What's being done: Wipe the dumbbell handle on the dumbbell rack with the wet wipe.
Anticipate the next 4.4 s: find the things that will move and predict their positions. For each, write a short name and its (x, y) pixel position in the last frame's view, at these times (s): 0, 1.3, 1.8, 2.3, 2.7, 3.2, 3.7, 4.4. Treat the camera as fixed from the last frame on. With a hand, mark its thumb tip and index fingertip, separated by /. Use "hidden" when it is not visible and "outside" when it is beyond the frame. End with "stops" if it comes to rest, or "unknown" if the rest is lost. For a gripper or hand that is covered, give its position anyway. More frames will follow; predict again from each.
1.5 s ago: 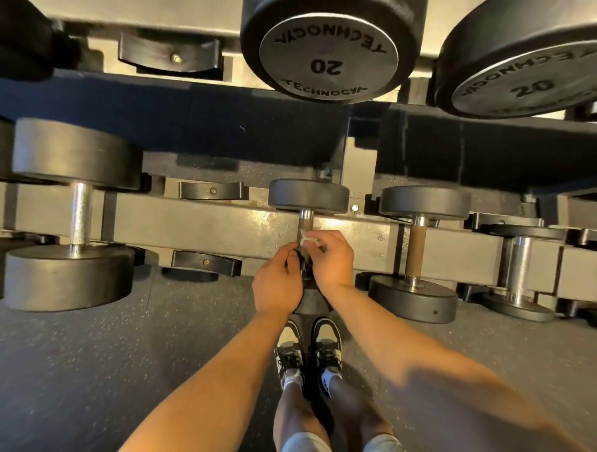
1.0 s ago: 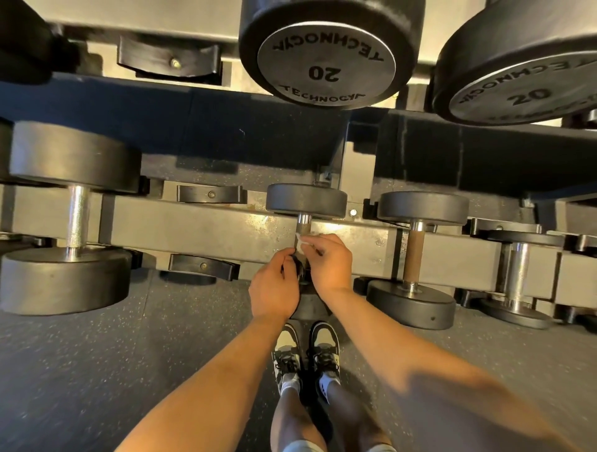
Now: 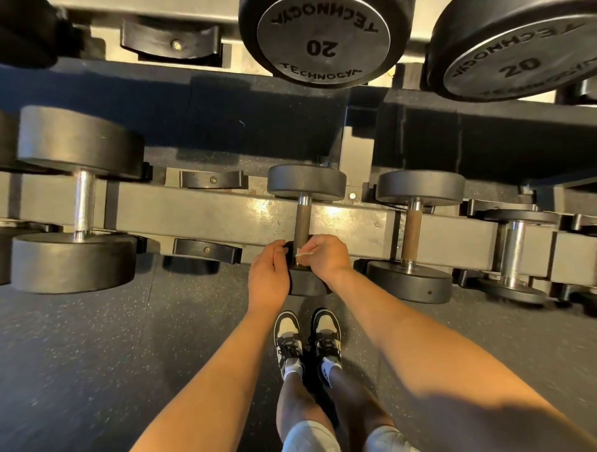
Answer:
crumpled white wet wipe: (302, 253) (307, 251) (320, 207) (396, 27) outside hidden hidden outside
left hand: (276, 251)/(285, 244) (293, 247)/(294, 236) (301, 194)/(311, 201) (326, 52)/(335, 24) outside outside outside outside
right hand: (298, 259)/(300, 255) (301, 250)/(302, 244) (329, 200)/(336, 191) (408, 24)/(407, 6) outside outside outside outside

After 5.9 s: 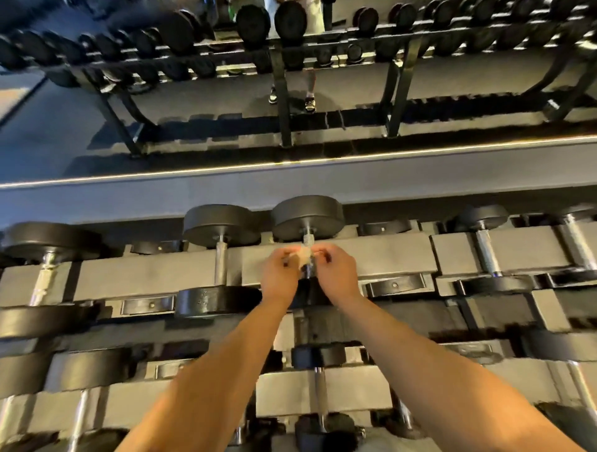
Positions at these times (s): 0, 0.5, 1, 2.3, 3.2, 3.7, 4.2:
crumpled white wet wipe: (304, 254) (306, 239) (305, 245) (310, 239) (310, 239) (311, 238) (314, 268)
left hand: (293, 257)/(301, 254) (306, 241)/(305, 235) (309, 241)/(309, 241) (305, 240)/(307, 236) (306, 239)/(309, 237) (308, 238)/(311, 235) (313, 270)/(314, 266)

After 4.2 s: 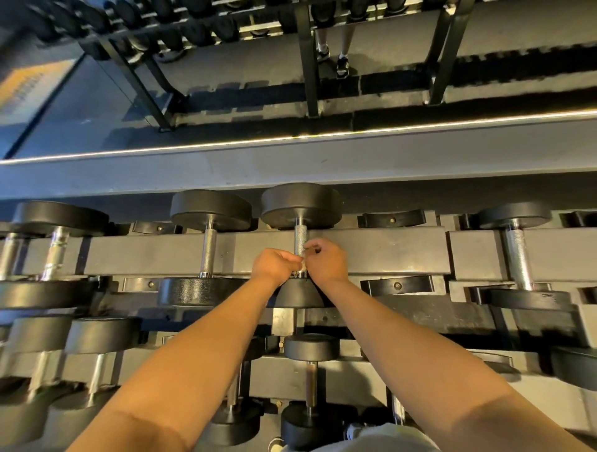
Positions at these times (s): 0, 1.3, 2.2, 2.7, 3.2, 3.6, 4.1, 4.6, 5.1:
crumpled white wet wipe: (301, 264) (304, 232) (307, 240) (304, 251) (306, 260) (304, 253) (302, 252) (305, 259) (294, 259)
left hand: (301, 266)/(302, 262) (289, 244)/(301, 239) (288, 242)/(302, 242) (292, 245)/(300, 242) (286, 247)/(291, 243) (286, 247)/(287, 241) (287, 248)/(292, 242) (281, 260)/(291, 255) (288, 254)/(295, 249)
right hand: (309, 250)/(304, 244) (309, 235)/(302, 225) (306, 244)/(301, 238) (308, 254)/(299, 250) (304, 259)/(298, 257) (309, 249)/(300, 247) (310, 255)/(301, 247) (319, 258)/(302, 252) (303, 252)/(294, 251)

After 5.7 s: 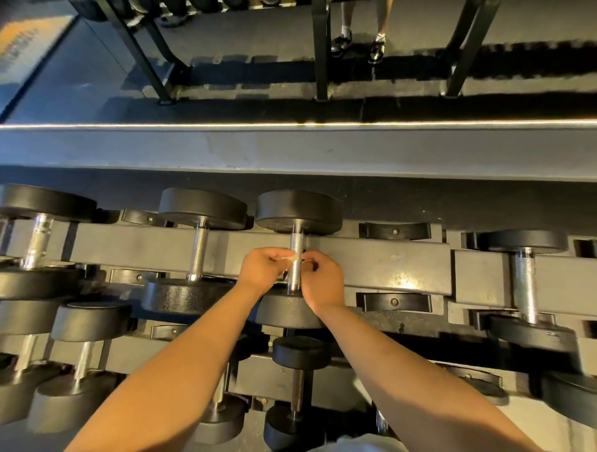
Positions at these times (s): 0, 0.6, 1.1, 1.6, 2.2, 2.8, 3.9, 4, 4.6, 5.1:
crumpled white wet wipe: (287, 260) (285, 273) (289, 275) (302, 244) (303, 262) (296, 259) (301, 282) (311, 282) (310, 393) (284, 434)
left hand: (288, 261)/(293, 254) (288, 276)/(296, 272) (291, 279)/(298, 273) (274, 271)/(291, 275) (275, 265)/(288, 263) (274, 267)/(287, 264) (283, 271)/(294, 269) (298, 276)/(308, 270) (299, 390)/(307, 390) (274, 431)/(281, 435)
right hand: (306, 263)/(297, 259) (305, 262)/(296, 262) (295, 270)/(294, 263) (301, 247)/(297, 241) (299, 263)/(296, 261) (295, 258)/(294, 250) (299, 280)/(297, 273) (312, 277)/(306, 274) (323, 385)/(313, 381) (295, 434)/(286, 422)

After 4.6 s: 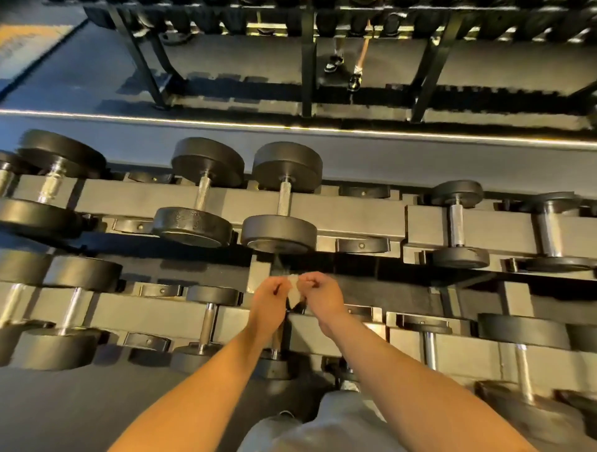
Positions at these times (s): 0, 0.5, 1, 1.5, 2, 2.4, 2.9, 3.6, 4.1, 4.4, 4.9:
crumpled white wet wipe: (293, 290) (268, 336) (269, 332) (277, 319) (277, 324) (278, 321) (275, 331) (287, 329) (283, 320) (280, 331) (278, 337)
left hand: (285, 287)/(291, 288) (260, 334)/(267, 332) (265, 330)/(267, 327) (273, 322)/(278, 316) (272, 328)/(278, 323) (275, 321)/(279, 316) (273, 331)/(276, 330) (274, 336)/(278, 325) (270, 331)/(273, 322) (269, 331)/(272, 323) (267, 337)/(274, 333)
right hand: (304, 285)/(295, 281) (278, 337)/(271, 326) (281, 336)/(275, 331) (284, 334)/(282, 326) (284, 335)/(282, 326) (285, 335)/(283, 327) (286, 337)/(282, 329) (293, 331)/(288, 325) (285, 327)/(282, 320) (283, 338)/(278, 331) (279, 345)/(277, 335)

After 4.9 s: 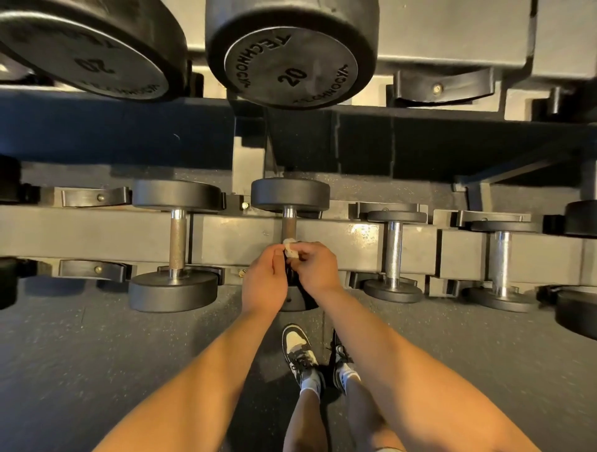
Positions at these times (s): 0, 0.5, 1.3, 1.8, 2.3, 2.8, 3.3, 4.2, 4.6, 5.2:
crumpled white wet wipe: (290, 249) (291, 256) (291, 245) (284, 243) (289, 220) (290, 226) (286, 259) (307, 247) (301, 232) (305, 240)
left hand: (275, 251)/(284, 244) (274, 268)/(275, 254) (276, 261)/(280, 245) (280, 238)/(287, 231) (284, 226)/(291, 218) (288, 223)/(289, 218) (286, 258)/(292, 252) (277, 251)/(279, 238) stops
right hand: (293, 259)/(288, 246) (298, 267)/(290, 259) (294, 252)/(291, 244) (295, 240)/(291, 236) (302, 247)/(297, 237) (303, 249)/(299, 237) (302, 253)/(299, 243) (310, 248)/(308, 241) (295, 232)/(296, 228) (301, 238)/(301, 234)

